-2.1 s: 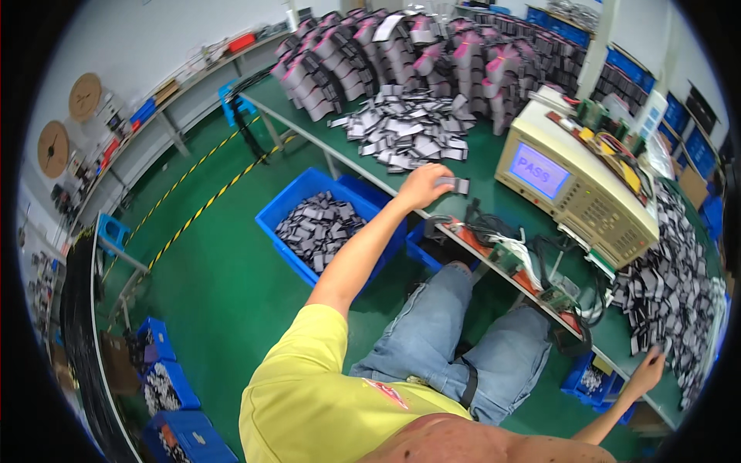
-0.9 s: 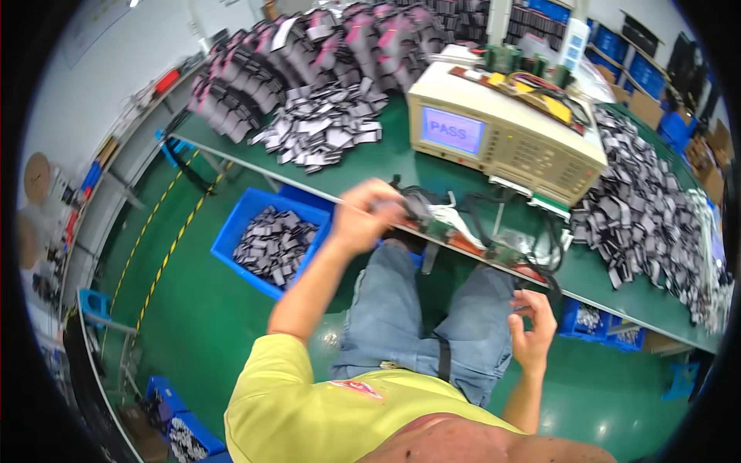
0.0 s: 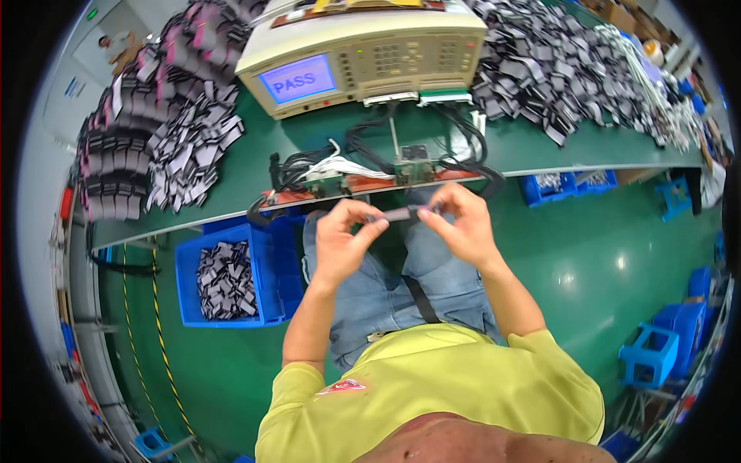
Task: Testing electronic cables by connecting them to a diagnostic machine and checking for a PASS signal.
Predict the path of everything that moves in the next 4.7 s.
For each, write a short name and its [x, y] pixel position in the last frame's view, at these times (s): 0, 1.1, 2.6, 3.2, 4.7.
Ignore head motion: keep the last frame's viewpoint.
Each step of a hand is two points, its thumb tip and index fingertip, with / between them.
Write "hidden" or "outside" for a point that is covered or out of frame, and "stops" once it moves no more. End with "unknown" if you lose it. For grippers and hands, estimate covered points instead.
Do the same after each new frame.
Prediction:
short grey ribbon cable with black connectors: [397, 214] [403, 183] [396, 184] [412, 188] [409, 183]
left hand: [384, 224]/[375, 216] [384, 197]/[377, 182] [396, 188]/[390, 180] [249, 161]/[240, 158] [268, 146]/[257, 139]
right hand: [421, 218]/[432, 212] [427, 178]/[442, 176] [401, 183]/[414, 185] [419, 196]/[426, 188] [409, 197]/[428, 200]

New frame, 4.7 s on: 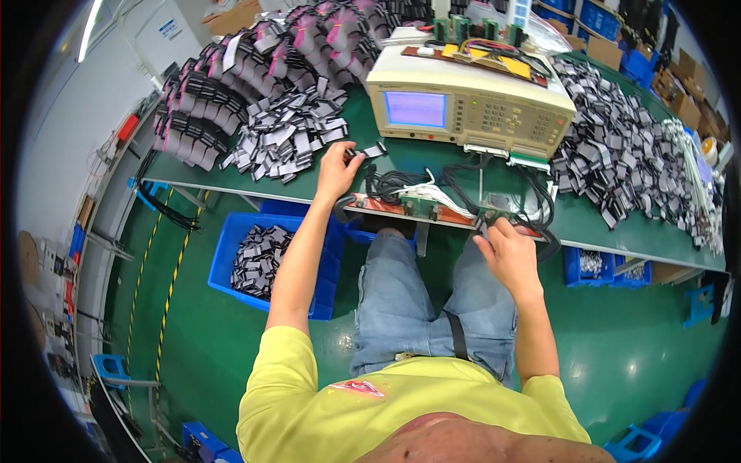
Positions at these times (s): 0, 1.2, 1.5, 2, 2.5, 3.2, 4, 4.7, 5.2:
short grey ribbon cable with black connectors: [368, 153] [322, 160] [465, 256] [468, 275] [465, 284] [472, 251] [480, 229] [478, 228] [474, 236]
left hand: [362, 156]/[354, 145] [326, 162]/[317, 149] [444, 246]/[468, 225] [462, 287]/[467, 240] [449, 289]/[451, 271] [452, 251]/[446, 242] [461, 231]/[460, 215] [460, 237]/[462, 220] [472, 243]/[471, 227]
right hand: [478, 238]/[493, 245] [595, 207]/[606, 194] [490, 279]/[501, 243] [483, 278]/[485, 262] [480, 286]/[481, 268] [487, 261]/[496, 253] [500, 233]/[509, 229] [498, 228]/[512, 223] [469, 243]/[481, 239]

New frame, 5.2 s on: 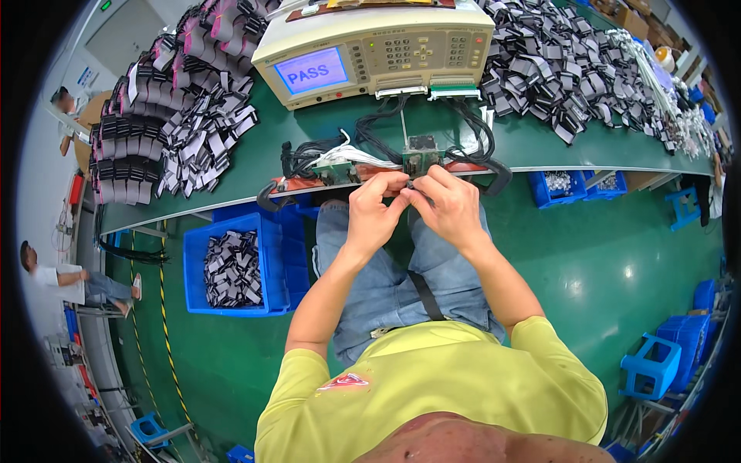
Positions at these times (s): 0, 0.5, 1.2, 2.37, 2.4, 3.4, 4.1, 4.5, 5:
short grey ribbon cable with black connectors: [409, 186] [406, 175] [422, 165] [426, 174] [428, 176] [463, 223] hidden hidden hidden
left hand: [409, 193]/[402, 177] [409, 184]/[402, 167] [408, 176]/[403, 164] [297, 132]/[297, 127] [296, 132]/[297, 128] [280, 137]/[283, 134] [272, 137]/[264, 130] [242, 135]/[238, 124] [239, 118]/[237, 93]
right hand: [404, 195]/[416, 188] [407, 176]/[419, 182] [421, 164]/[437, 165] [428, 187]/[443, 184] [427, 187]/[441, 184] [461, 236]/[482, 243] [517, 125]/[529, 104] [515, 126]/[514, 120] [521, 127]/[515, 124]

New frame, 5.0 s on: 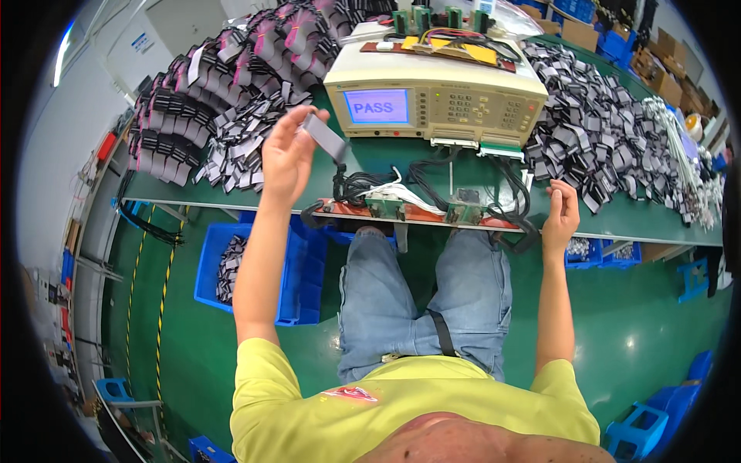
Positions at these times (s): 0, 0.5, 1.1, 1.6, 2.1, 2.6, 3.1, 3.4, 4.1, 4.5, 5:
short grey ribbon cable with black connectors: [324, 137] [451, 245] [441, 243] [450, 250] [455, 225] [453, 222] [453, 219] [441, 241] [445, 221] [445, 219] [447, 215]
left hand: [307, 133]/[308, 108] [435, 248]/[437, 212] [433, 254]/[435, 236] [429, 251]/[426, 240] [439, 235]/[433, 223] [439, 232]/[433, 219] [436, 231]/[432, 219] [434, 246]/[436, 233] [439, 227]/[436, 214] [440, 225]/[440, 213] [443, 220]/[442, 211]
right hand: [555, 193]/[550, 189] [448, 250]/[451, 234] [463, 246]/[465, 236] [466, 255]/[472, 246] [475, 231]/[485, 222] [473, 225]/[484, 220] [472, 219]/[483, 217] [443, 244]/[459, 231] [447, 223]/[455, 224] [447, 221]/[455, 225] [449, 215]/[457, 220]

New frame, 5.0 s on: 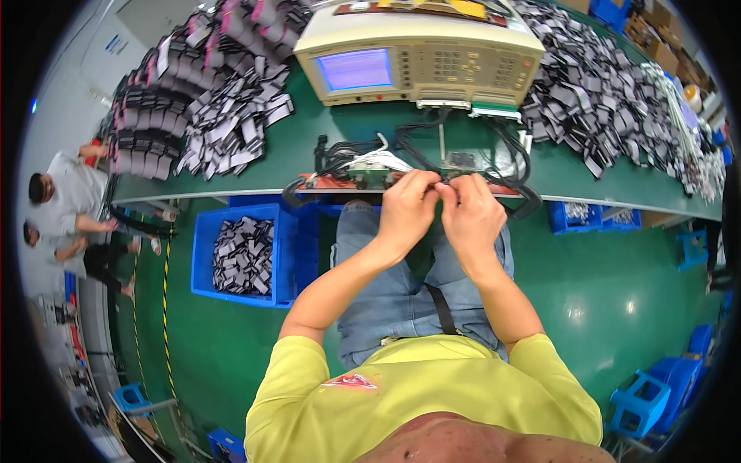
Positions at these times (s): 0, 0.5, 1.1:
short grey ribbon cable with black connectors: [441, 184] [458, 195] [458, 196]
left hand: [437, 189]/[435, 180] [332, 131]/[320, 123] [272, 148]/[251, 138]
right hand: [443, 183]/[453, 189] [465, 199]/[473, 191] [469, 207]/[472, 201]

